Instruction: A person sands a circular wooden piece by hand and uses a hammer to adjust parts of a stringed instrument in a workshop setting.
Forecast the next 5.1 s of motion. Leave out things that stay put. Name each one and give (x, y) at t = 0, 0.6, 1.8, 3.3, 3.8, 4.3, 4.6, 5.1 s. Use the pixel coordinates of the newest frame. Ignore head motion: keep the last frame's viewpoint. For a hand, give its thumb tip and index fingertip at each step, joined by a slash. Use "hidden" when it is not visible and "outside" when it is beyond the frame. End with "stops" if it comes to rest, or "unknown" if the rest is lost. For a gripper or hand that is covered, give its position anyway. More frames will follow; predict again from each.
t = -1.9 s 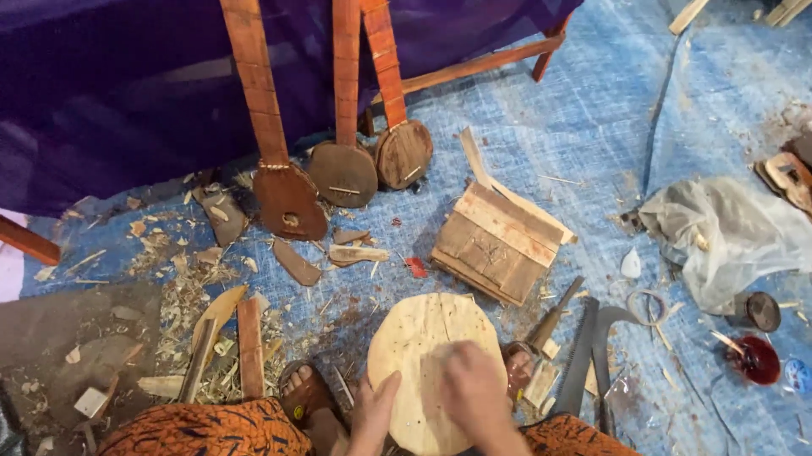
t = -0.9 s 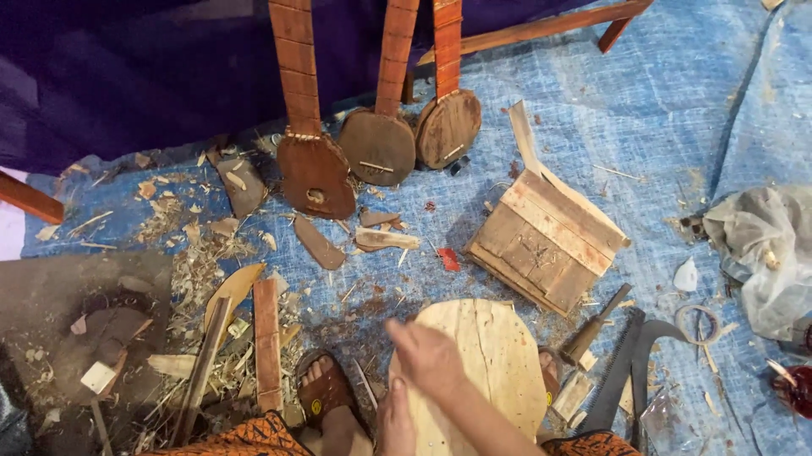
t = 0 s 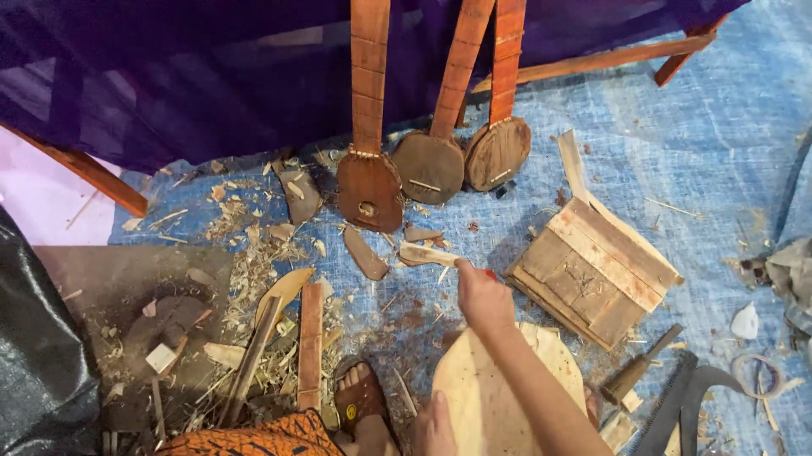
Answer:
round pale wooden instrument body: (507, 399) (515, 392) (485, 402) (513, 380) (500, 374) (501, 380) (496, 387) (493, 388)
small grey sandpaper piece: hidden hidden hidden (582, 387) (550, 359) (530, 352) (520, 348) (493, 340)
left hand: (439, 400)/(450, 400) (446, 392)/(450, 410) (408, 415)/(419, 400) (419, 401)/(401, 388) (449, 360)/(424, 332) (445, 379)/(419, 350) (439, 384)/(418, 358) (438, 387)/(415, 360)
right hand: (464, 272)/(462, 260) (439, 306)/(426, 291) (566, 360)/(566, 337) (583, 399)/(582, 386) (550, 380)/(547, 362) (477, 393)/(489, 391) (523, 344)/(519, 342) (518, 296)/(513, 285)

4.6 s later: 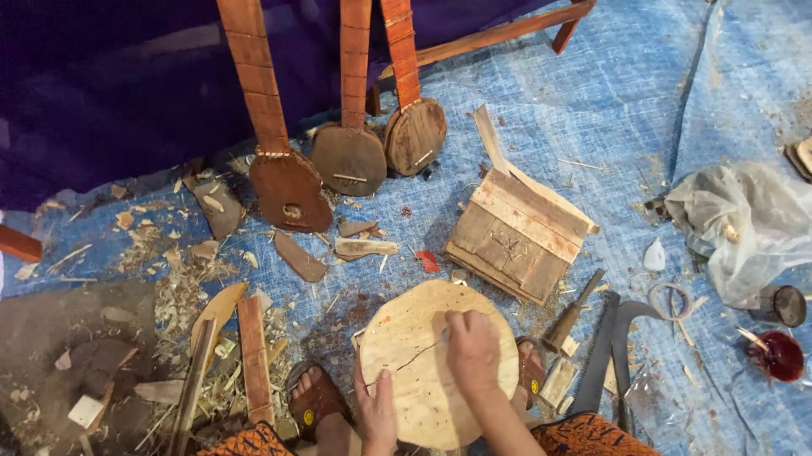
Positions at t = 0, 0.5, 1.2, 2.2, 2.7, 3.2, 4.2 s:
small grey sandpaper piece: (450, 323) (425, 321) (389, 317) (382, 313) (389, 312) (460, 331) (439, 395)
right hand: (453, 319)/(449, 317) (443, 274)/(436, 265) (399, 333)/(380, 308) (398, 336)/(370, 319) (404, 335)/(381, 312) (452, 349)/(449, 320) (449, 387)/(444, 402)

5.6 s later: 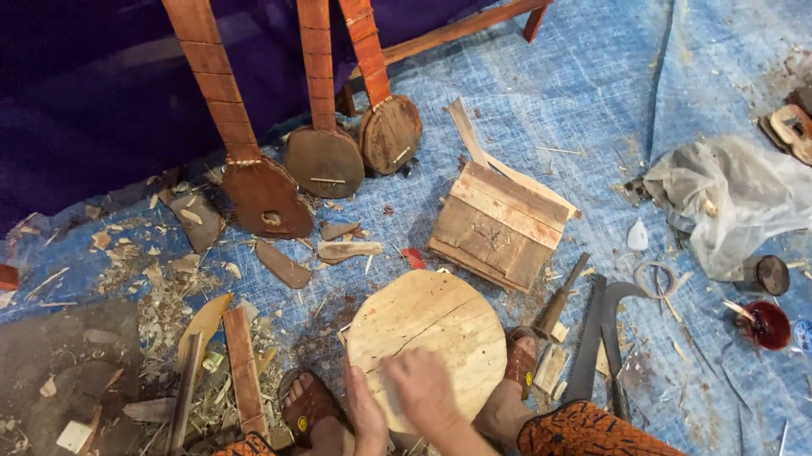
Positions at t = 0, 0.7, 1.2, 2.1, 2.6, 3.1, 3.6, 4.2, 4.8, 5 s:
small grey sandpaper piece: (392, 384) (405, 383) (436, 341) (485, 373) (469, 349) (448, 264) hidden hidden hidden hidden
right hand: (389, 377)/(384, 359) (414, 396)/(404, 395) (434, 355)/(448, 346) (475, 394)/(483, 375) (479, 367)/(460, 348) (447, 275)/(449, 270) (426, 364)/(413, 352) (358, 331)/(344, 330) (391, 293)/(369, 278) (463, 276)/(451, 250)

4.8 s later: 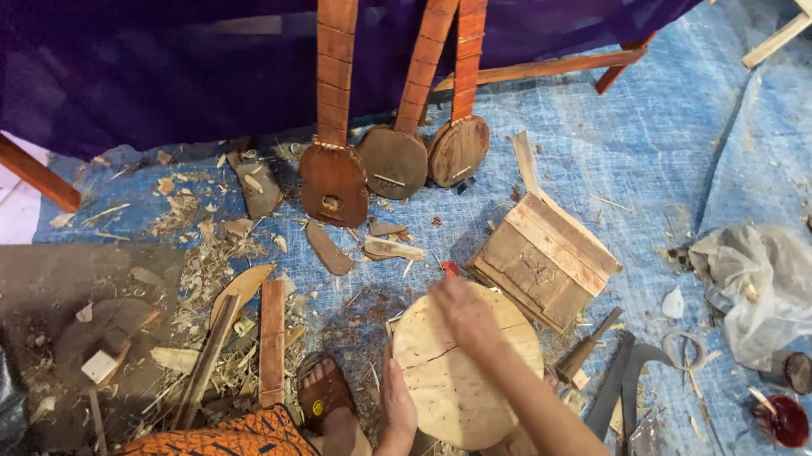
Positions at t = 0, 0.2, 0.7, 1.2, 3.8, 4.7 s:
small grey sandpaper piece: hidden hidden hidden hidden (487, 359) (523, 353)
left hand: (392, 362)/(394, 336) (394, 360)/(395, 338) (395, 361)/(395, 334) (398, 366)/(400, 340) (407, 357)/(402, 342) (425, 365)/(418, 356)
right hand: (447, 302)/(430, 282) (520, 305)/(513, 277) (532, 342)/(525, 312) (549, 397)/(545, 357) (491, 358)/(494, 352) (536, 352)/(543, 343)

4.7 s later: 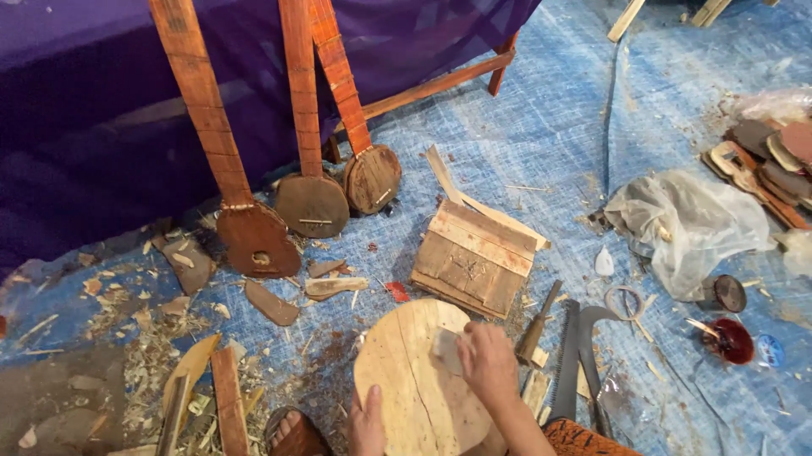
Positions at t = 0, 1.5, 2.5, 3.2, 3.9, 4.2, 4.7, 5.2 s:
round pale wooden instrument body: (426, 380) (424, 386) (405, 363) (391, 356) (382, 352) stops
small grey sandpaper piece: (448, 348) hidden hidden (426, 362) (473, 347) (435, 361) (408, 383) (403, 400)
left hand: (373, 391)/(369, 385) (370, 394)/(363, 386) (351, 389)/(335, 377) (362, 391)/(345, 379) (334, 371)/(319, 369) (342, 373)/(312, 363) (339, 371)/(312, 358) (385, 418)/(362, 394)
right hand: (458, 343)/(463, 333) (430, 312)/(412, 300) (487, 398)/(474, 359) (434, 381)/(427, 357) (478, 369)/(470, 348) (449, 377)/(430, 360) (405, 408)/(408, 376) (414, 415)/(399, 392)

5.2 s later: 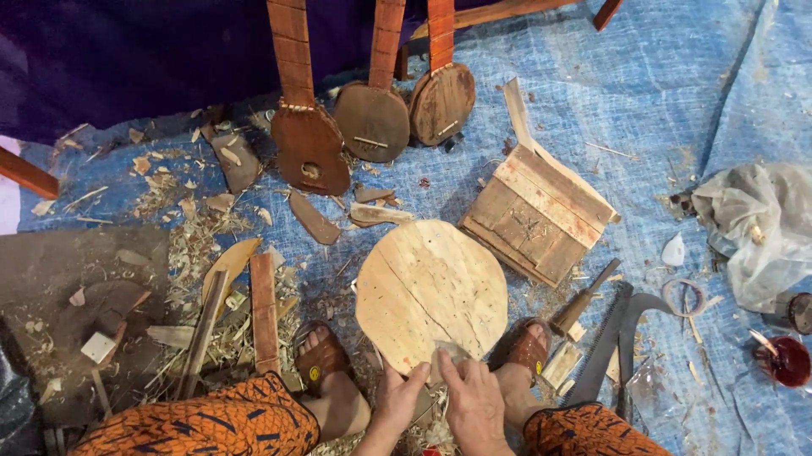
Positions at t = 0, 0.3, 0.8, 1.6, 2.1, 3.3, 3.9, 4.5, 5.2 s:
small grey sandpaper piece: (447, 357) (443, 361) (485, 306) (406, 305) hidden (460, 233) (446, 221) (435, 277) (421, 350)
left hand: (425, 370)/(403, 339) (425, 368)/(407, 340) (377, 321)/(376, 307) (438, 345)/(433, 306) (440, 294)/(447, 273) (455, 253)/(469, 236) (449, 244)/(457, 229) (413, 325)/(423, 307) (411, 388)/(439, 359)
right hand: (456, 374)/(444, 349) (452, 387)/(436, 362) (493, 332)/(485, 311) (496, 304)/(519, 275) (492, 309)/(509, 287) (499, 310)/(501, 288) (501, 307)/(498, 295) (506, 307)/(502, 300) (507, 305)/(502, 300)

